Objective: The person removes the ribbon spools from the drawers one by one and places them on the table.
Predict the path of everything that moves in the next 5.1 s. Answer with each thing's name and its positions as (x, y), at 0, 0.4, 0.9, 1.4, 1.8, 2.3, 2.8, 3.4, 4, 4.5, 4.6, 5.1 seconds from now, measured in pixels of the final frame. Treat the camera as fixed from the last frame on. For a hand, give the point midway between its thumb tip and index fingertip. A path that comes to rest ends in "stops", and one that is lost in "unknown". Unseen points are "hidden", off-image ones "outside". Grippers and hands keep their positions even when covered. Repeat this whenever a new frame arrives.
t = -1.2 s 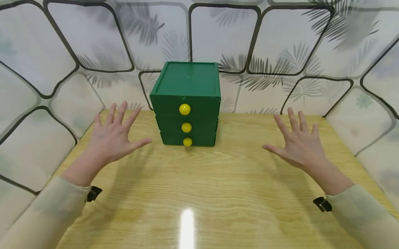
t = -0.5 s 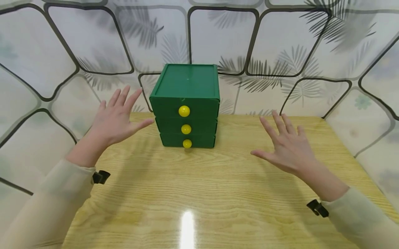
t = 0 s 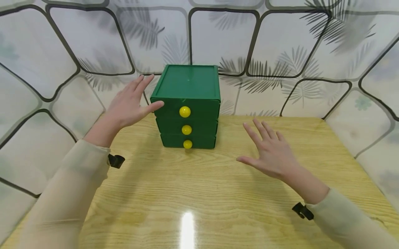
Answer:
green drawer with yellow knob: (185, 109) (185, 109) (185, 109) (185, 109) (185, 109) (185, 109) (185, 109) (185, 109) (185, 109) (185, 109) (185, 110) (183, 119)
left hand: (158, 89) (164, 81) (167, 78) (170, 83) stops
right hand: (241, 140) (228, 144) (216, 147) (208, 143) (199, 138) (188, 132) (182, 122) (180, 114) (180, 113) (180, 115) (179, 116) (178, 126)

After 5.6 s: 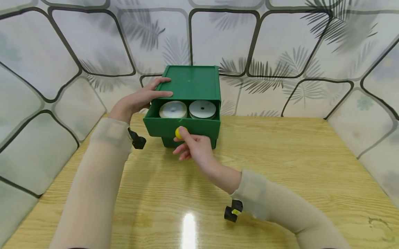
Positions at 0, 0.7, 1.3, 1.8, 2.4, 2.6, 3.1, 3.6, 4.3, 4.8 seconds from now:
right hand: (176, 135) (175, 142) (182, 144) (204, 147) (234, 136) (239, 126) (233, 101) (207, 95) (178, 109) (169, 114)

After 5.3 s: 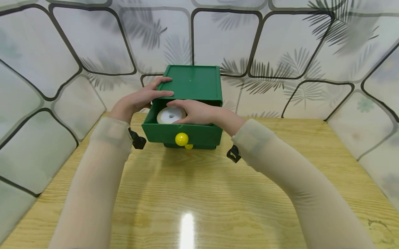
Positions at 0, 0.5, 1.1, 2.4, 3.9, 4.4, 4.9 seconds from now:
cream ribbon spool: (171, 116) (171, 117) (170, 118) (171, 116) (202, 108) (221, 107) (244, 111)
right hand: (170, 115) (170, 115) (170, 117) (172, 114) (202, 108) (221, 108) (243, 112)

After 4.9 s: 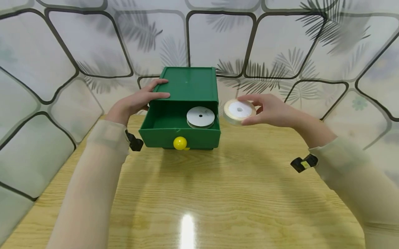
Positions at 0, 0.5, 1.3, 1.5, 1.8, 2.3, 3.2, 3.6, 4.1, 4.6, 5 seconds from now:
cream ribbon spool: (239, 111) (243, 123) (238, 133) (237, 136) stops
right hand: (239, 112) (243, 123) (238, 132) (237, 134) (237, 136) (238, 135) (246, 120) (235, 114) (208, 112) (193, 114) (193, 118)

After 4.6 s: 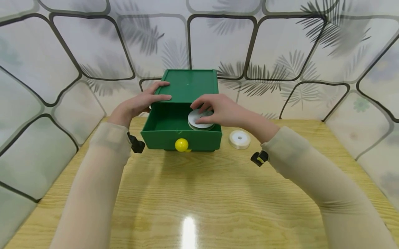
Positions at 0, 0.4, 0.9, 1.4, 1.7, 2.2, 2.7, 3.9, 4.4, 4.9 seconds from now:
white spool with dark ribbon: (201, 119) (200, 120) (193, 122) (185, 124) (186, 123) (184, 124) (184, 124) (185, 118) (195, 115) (212, 109)
right hand: (194, 116) (194, 119) (188, 123) (182, 122) (185, 119) (183, 122) (182, 124) (185, 118) (194, 115) (212, 109)

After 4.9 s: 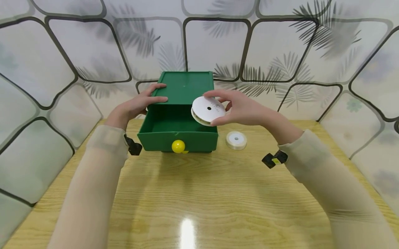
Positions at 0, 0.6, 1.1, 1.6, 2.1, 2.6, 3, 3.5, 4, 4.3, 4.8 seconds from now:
white spool with dark ribbon: (208, 110) (240, 112) (258, 125) (260, 134) (260, 136) (259, 140) stops
right hand: (208, 111) (239, 112) (256, 125) (258, 133) (259, 136) (257, 139) (256, 140) (260, 132) (256, 138) (244, 149) (211, 164)

